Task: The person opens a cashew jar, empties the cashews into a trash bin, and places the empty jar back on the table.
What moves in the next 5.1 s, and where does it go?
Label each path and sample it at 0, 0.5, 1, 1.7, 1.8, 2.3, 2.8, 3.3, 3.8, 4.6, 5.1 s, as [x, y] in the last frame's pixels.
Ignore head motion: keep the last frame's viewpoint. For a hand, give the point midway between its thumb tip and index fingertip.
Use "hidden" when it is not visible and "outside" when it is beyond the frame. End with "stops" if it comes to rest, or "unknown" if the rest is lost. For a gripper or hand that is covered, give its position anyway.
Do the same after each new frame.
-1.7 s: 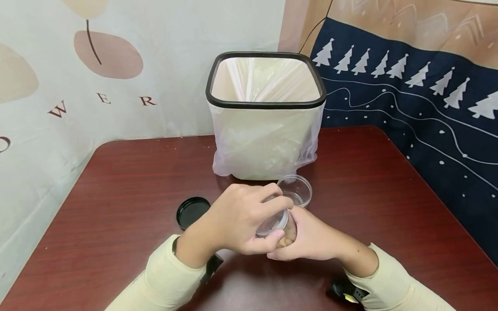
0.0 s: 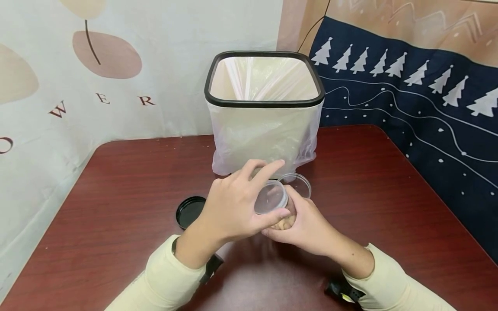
clear plastic cashew jar: [279, 210] [280, 221] [279, 223] [278, 217] [279, 215] [280, 213] [279, 212] [279, 213] [276, 226] [277, 228] [277, 224]
clear round plastic lid: [270, 198] [268, 212] [268, 216] [268, 207] [268, 205] [269, 203] [269, 201] [267, 204] [268, 222] [270, 224] [269, 218]
left hand: [280, 187] [283, 212] [281, 218] [277, 205] [277, 203] [275, 198] [272, 198] [282, 201] [288, 229] [282, 227] [277, 216]
right hand: [258, 214] [258, 222] [256, 229] [257, 217] [257, 215] [260, 215] [260, 212] [257, 216] [257, 233] [256, 236] [255, 229]

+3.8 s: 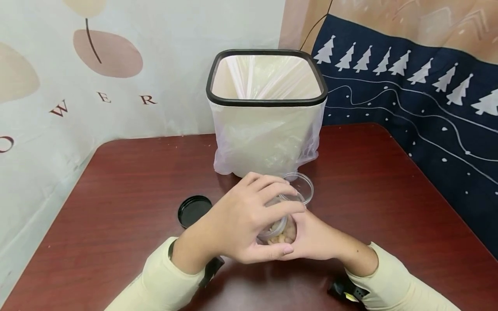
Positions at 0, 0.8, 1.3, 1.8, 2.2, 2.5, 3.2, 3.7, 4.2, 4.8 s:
clear plastic cashew jar: [279, 226] [280, 228] [280, 224] [280, 219] [280, 216] [281, 214] [281, 212] [282, 210] [282, 208] [279, 206]
clear round plastic lid: [272, 222] [273, 224] [272, 218] [271, 211] [271, 208] [272, 206] [271, 203] [272, 201] [269, 197] [258, 186]
left hand: [292, 229] [285, 227] [280, 217] [278, 207] [277, 201] [277, 199] [277, 196] [277, 194] [275, 191] [259, 177]
right hand: [260, 233] [259, 236] [258, 229] [258, 225] [261, 218] [262, 214] stops

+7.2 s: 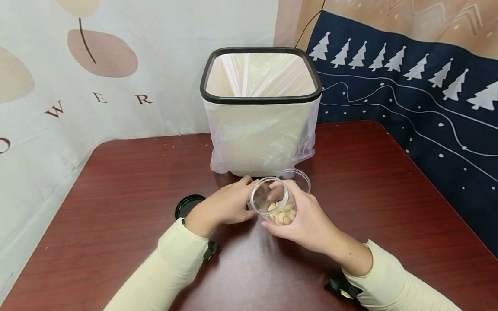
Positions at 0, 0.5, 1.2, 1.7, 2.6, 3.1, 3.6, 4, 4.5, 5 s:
clear plastic cashew jar: [274, 202] [274, 202] [276, 201] [277, 200] [282, 199] [286, 194] [288, 191] [288, 192] [289, 191] [295, 185]
left hand: [252, 201] [248, 203] [244, 208] [244, 208] [250, 182] [232, 163] [217, 140] [204, 121] [202, 100] [206, 103]
right hand: [259, 207] [259, 207] [261, 206] [261, 206] [265, 205] [268, 200] [270, 197] [270, 198] [271, 196] [277, 190]

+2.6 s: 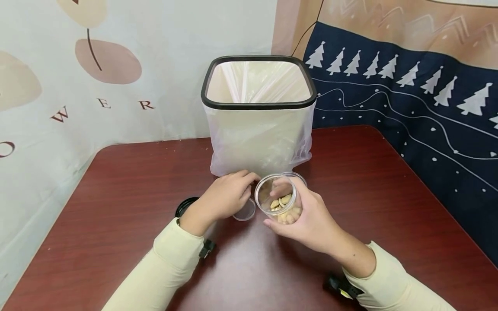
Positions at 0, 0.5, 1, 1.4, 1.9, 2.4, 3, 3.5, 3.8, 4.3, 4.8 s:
clear plastic cashew jar: [279, 200] [283, 195] [284, 192] [284, 193] [285, 191] [291, 186] [302, 177] [305, 175] [310, 170] [322, 148] [329, 119]
left hand: [249, 184] [230, 165] [217, 143] [205, 125] [203, 105] [206, 108] stops
right hand: [262, 205] [266, 201] [268, 198] [268, 199] [268, 197] [274, 191] [284, 182] [287, 180] [292, 175] [303, 153] [310, 125]

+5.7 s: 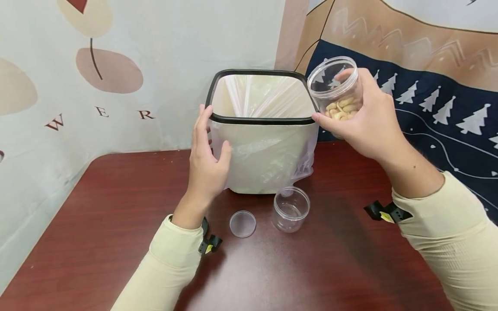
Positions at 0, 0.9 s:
clear plastic cashew jar: [336, 90] [307, 62]
right hand: [320, 98] [299, 66]

